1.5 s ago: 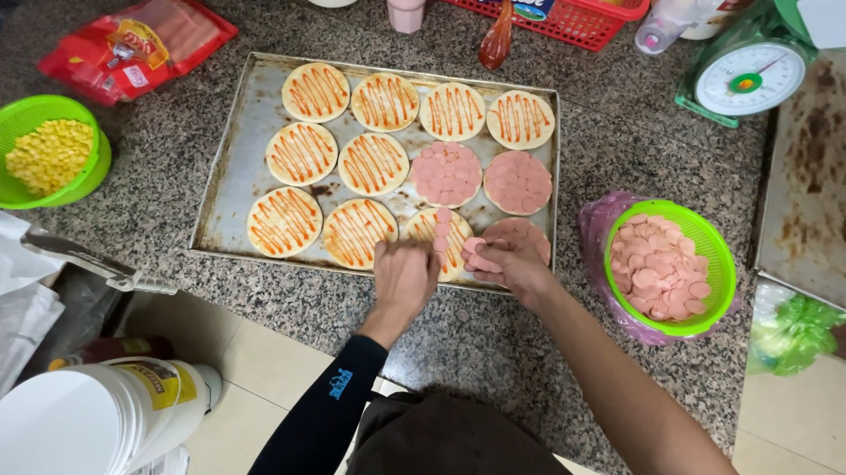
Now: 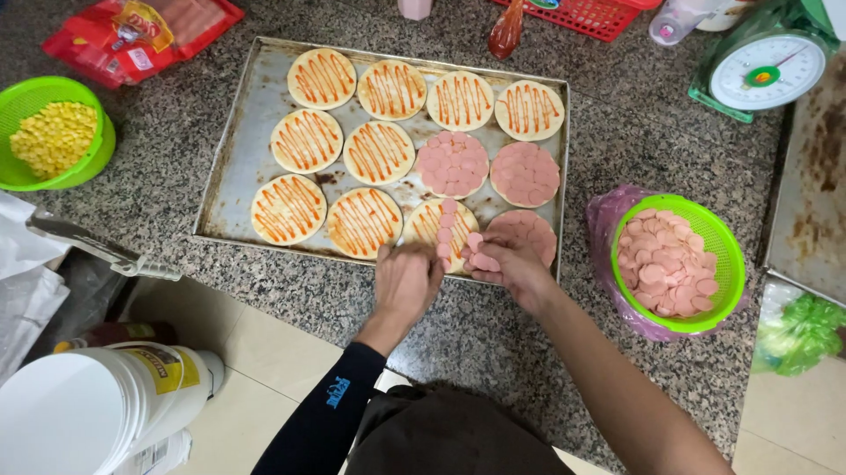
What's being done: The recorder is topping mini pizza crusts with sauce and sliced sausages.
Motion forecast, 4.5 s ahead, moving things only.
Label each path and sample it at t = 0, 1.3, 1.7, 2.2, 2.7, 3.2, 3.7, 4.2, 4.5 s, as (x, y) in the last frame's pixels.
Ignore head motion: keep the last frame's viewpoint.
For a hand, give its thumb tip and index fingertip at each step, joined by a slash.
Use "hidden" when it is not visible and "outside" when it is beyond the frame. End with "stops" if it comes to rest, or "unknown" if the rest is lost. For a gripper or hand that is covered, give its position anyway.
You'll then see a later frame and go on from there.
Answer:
handful of pink sausage slices: (481, 255) (480, 219) (478, 219) (472, 217) (469, 218) (472, 217) (469, 216) (462, 214) (457, 217)
left hand: (440, 261)/(431, 265) (432, 192)/(428, 197) (430, 185)/(424, 187) (458, 199)/(461, 185) (452, 201)/(451, 197) (404, 187)/(402, 180) (415, 193)/(410, 193) (438, 193)/(437, 191) (435, 201)/(431, 202)
right hand: (482, 242)/(476, 239) (481, 206)/(479, 206) (480, 204)/(475, 206) (477, 197)/(469, 201) (470, 206)/(465, 208) (473, 202)/(466, 205) (469, 210)/(463, 207) (467, 200)/(459, 203) (458, 200)/(451, 204)

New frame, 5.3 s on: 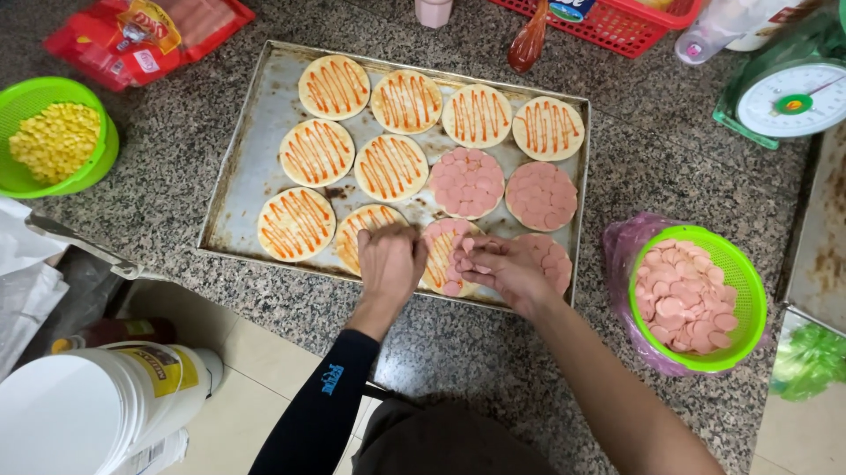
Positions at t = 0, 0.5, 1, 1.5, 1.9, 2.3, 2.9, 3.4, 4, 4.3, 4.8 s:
handful of pink sausage slices: (468, 253) (460, 259) (466, 255) (467, 258) (462, 264) (466, 269) (474, 281) (474, 282) (473, 275) (468, 273) (459, 273)
left hand: (422, 241)/(416, 237) (446, 249)/(446, 241) (414, 252)/(412, 255) (420, 254)/(409, 258) (425, 256)/(419, 263) (407, 266)/(408, 267) (424, 269)/(414, 272) (417, 263)/(409, 272) (417, 290)/(423, 278) (459, 294)/(458, 283) (443, 278)/(440, 276)
right hand: (471, 251)/(464, 242) (462, 254)/(454, 246) (458, 259)/(457, 245) (463, 256)/(459, 247) (464, 253)/(456, 250) (463, 262)/(451, 252) (470, 264)/(460, 262) (473, 261)/(457, 263) (479, 264)/(459, 257) (470, 257)/(454, 258) (458, 266)/(449, 262)

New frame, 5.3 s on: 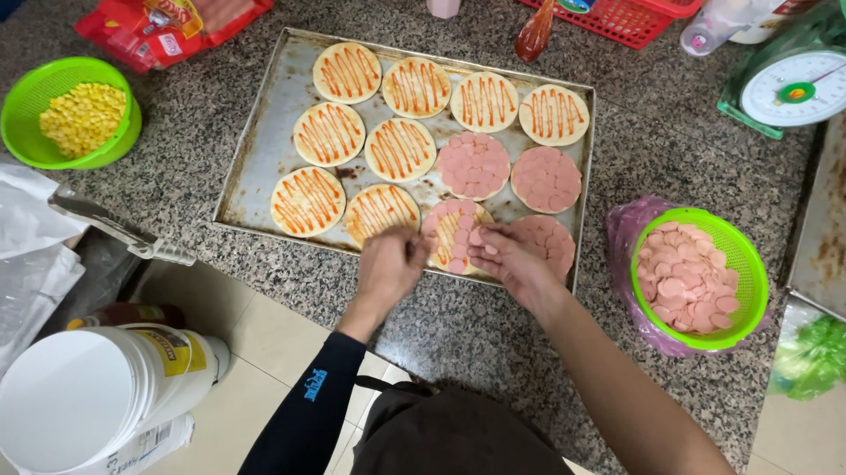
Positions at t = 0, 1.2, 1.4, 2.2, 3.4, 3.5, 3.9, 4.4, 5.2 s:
handful of pink sausage slices: (484, 243) (475, 241) (477, 238) (496, 224) (490, 227) (490, 228) (485, 233) (480, 238) (454, 252)
left hand: (424, 246)/(420, 251) (458, 234)/(463, 221) (461, 231)/(467, 219) (452, 202)/(445, 202) (446, 218)/(441, 218) (444, 220)/(440, 218) (442, 217)/(436, 216) (421, 274)/(435, 261) (439, 261)/(444, 249)
right hand: (484, 231)/(477, 232) (481, 228)/(476, 228) (480, 223)/(473, 224) (500, 211)/(493, 213) (493, 223)/(495, 218) (494, 222)/(496, 222) (487, 224)/(479, 223) (487, 226)/(476, 228) (456, 250)/(454, 252)

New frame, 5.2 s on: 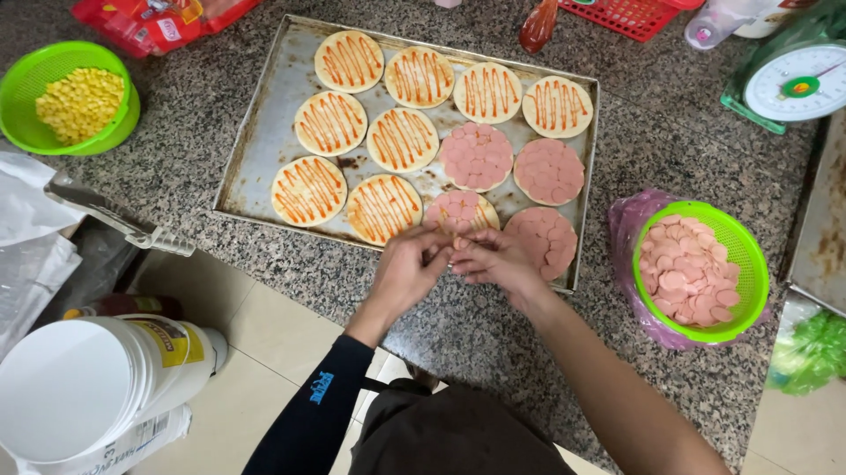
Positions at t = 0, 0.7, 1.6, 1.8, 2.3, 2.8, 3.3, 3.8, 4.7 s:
left hand: (445, 252)/(450, 240) (442, 259)/(442, 254) (438, 241)/(437, 235) (439, 246)/(441, 241) (444, 253)/(442, 247) (506, 237)/(500, 233) (640, 293)/(639, 287) (663, 312)/(659, 305) (619, 308)/(612, 294)
right hand: (462, 242)/(460, 243) (468, 262)/(461, 259) (465, 260)/(460, 259) (467, 262)/(460, 260) (468, 262)/(460, 260) (566, 241)/(557, 235) (713, 306)/(712, 293) (701, 303)/(705, 298) (612, 267)/(597, 267)

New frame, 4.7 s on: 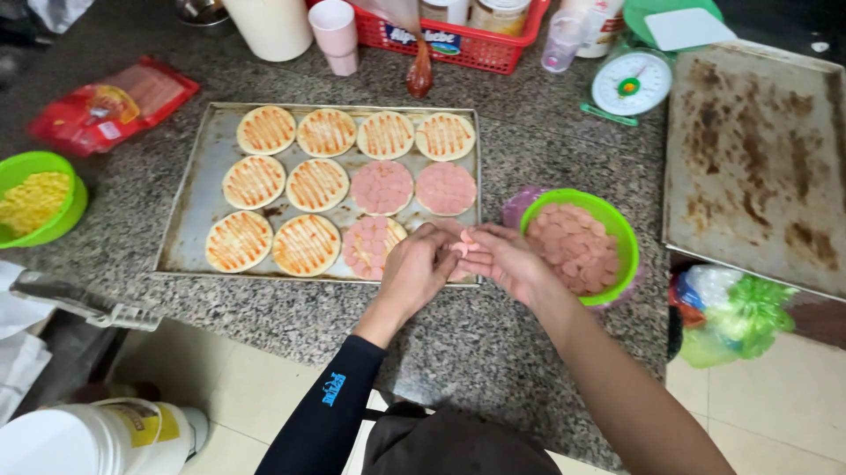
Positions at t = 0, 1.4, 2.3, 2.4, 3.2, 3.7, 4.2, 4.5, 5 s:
handful of pink sausage slices: (464, 245) (387, 227) (361, 213) (366, 215) (355, 216) (356, 219) (370, 220) stops
left hand: (460, 254)/(456, 245) (337, 233)/(330, 234) (321, 208)/(326, 208) (308, 207)/(306, 209) (333, 205)/(335, 201) (321, 214)/(321, 214) (324, 227)/(326, 228) (324, 222)/(320, 223) (340, 211)/(344, 206)
right hand: (474, 231)/(465, 235) (383, 215)/(380, 225) (362, 204)/(359, 209) (370, 210)/(370, 213) (361, 208)/(360, 210) (361, 212)/(358, 214) (374, 213)/(368, 216) (371, 212)/(366, 217) (364, 208)/(363, 212)

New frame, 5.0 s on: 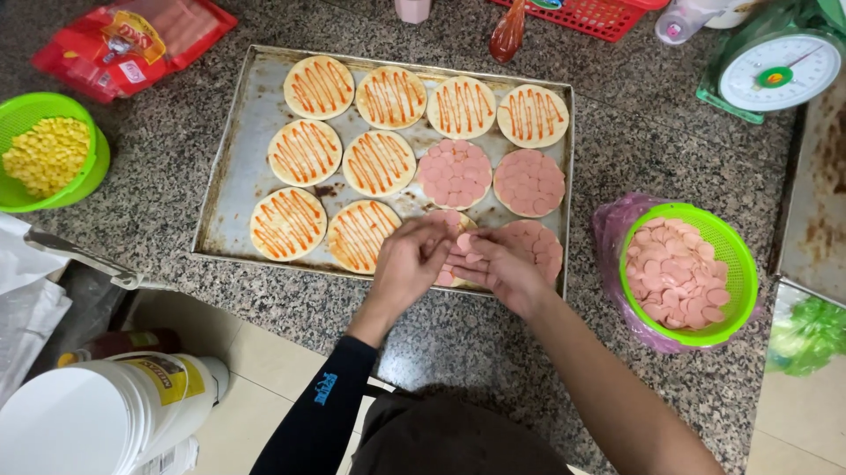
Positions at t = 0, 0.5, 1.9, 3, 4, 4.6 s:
handful of pink sausage slices: (465, 244) (479, 232) (489, 227) (485, 227) hidden hidden
left hand: (445, 245)/(447, 236) (464, 257)/(470, 241) (452, 217)/(448, 211) (446, 229)/(449, 218) (463, 211)/(454, 210) (472, 215)/(467, 206)
right hand: (467, 238)/(461, 237) (480, 226)/(466, 230) (492, 223)/(485, 225) (489, 223)/(482, 225) (507, 222)/(499, 224) (518, 223)/(511, 224)

